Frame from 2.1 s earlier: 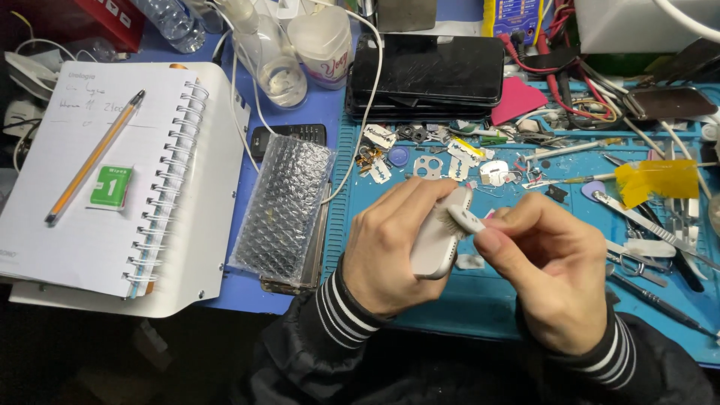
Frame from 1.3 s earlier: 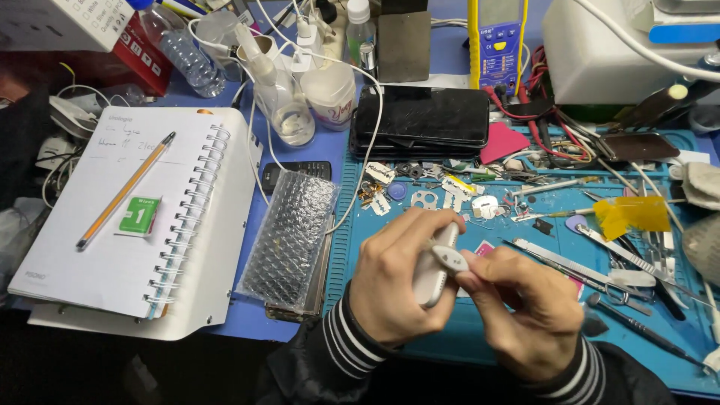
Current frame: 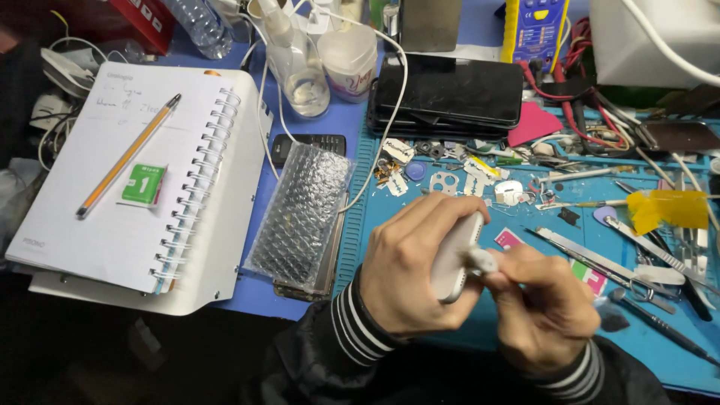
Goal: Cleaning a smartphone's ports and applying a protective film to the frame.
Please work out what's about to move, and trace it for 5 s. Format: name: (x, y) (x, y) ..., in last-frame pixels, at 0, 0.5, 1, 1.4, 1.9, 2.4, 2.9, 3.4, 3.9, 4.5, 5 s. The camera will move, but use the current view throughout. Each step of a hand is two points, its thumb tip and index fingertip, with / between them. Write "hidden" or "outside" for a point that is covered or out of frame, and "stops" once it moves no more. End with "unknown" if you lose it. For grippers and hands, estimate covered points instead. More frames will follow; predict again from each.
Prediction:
small white brush with dark bristles: (481, 260) (520, 256) (477, 255) (480, 253) (496, 254) (483, 263) (475, 260) (501, 256) (507, 256) (506, 264) (518, 261)
right hand: (504, 278)/(522, 276) (535, 271)/(556, 270) (502, 268)/(514, 272) (498, 272)/(511, 276) (505, 276)/(522, 275) (510, 284)/(525, 276) (502, 281)/(515, 272) (500, 275)/(513, 270) (512, 280)/(528, 278) (505, 280)/(519, 274) (530, 286)/(540, 283)

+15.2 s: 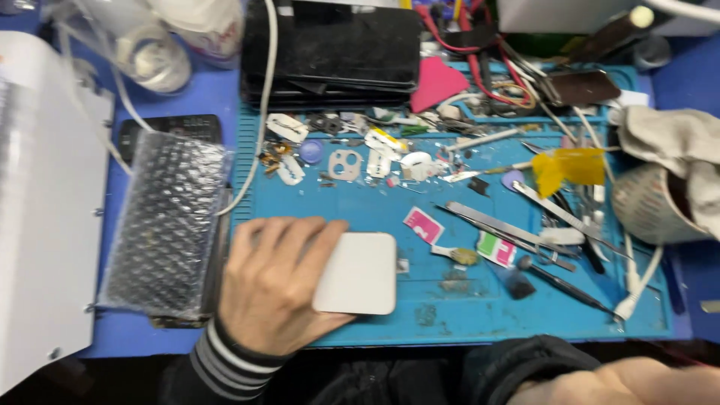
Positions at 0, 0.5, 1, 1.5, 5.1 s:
white smartphone: (332, 272) (323, 270) (321, 279) (292, 251) hidden
small white brush with dark bristles: hidden hidden (660, 352) (389, 304) hidden
left hand: (365, 299)/(339, 222) (373, 307)/(328, 223) (369, 312)/(330, 229) (327, 288)/(286, 207) unknown

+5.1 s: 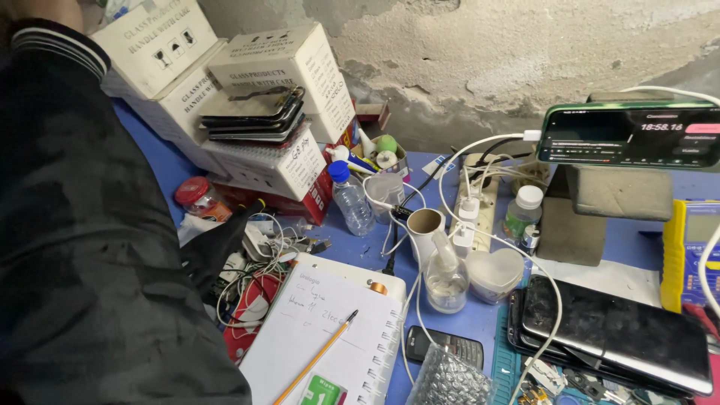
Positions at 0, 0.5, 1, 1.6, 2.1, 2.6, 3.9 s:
yellow and blue wipe packet marked 2: hidden hidden (335, 231) outside outside outside outside

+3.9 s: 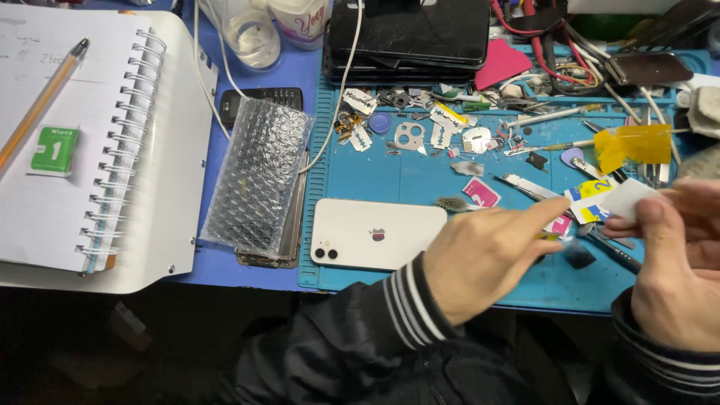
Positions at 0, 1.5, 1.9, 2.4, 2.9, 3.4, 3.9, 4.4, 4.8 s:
white smartphone: (379, 235) (379, 235) (379, 235) (387, 225) (383, 232) (437, 211) (435, 227) (391, 222) (400, 225)
torn yellow and blue packet piece: (549, 236) (554, 217) stops
small white square wipe: (628, 199) (465, 234) (467, 227) (497, 242) (505, 244) (572, 267) (479, 235) (407, 217) (420, 221)
left hand: (546, 239)/(554, 194) (474, 255)/(461, 236) (453, 232)/(438, 234) (427, 268)/(430, 185) (423, 255)/(435, 186) (479, 240)/(442, 143) (490, 240)/(471, 244) (456, 223)/(387, 218) (464, 225)/(393, 222)
right hand: (648, 199)/(679, 176) (463, 239)/(502, 245) (498, 234)/(540, 203) (511, 246)/(517, 236) (526, 246)/(526, 229) (580, 268)/(580, 249) (491, 253)/(490, 225) (632, 207)/(651, 178) (557, 186)/(563, 177)

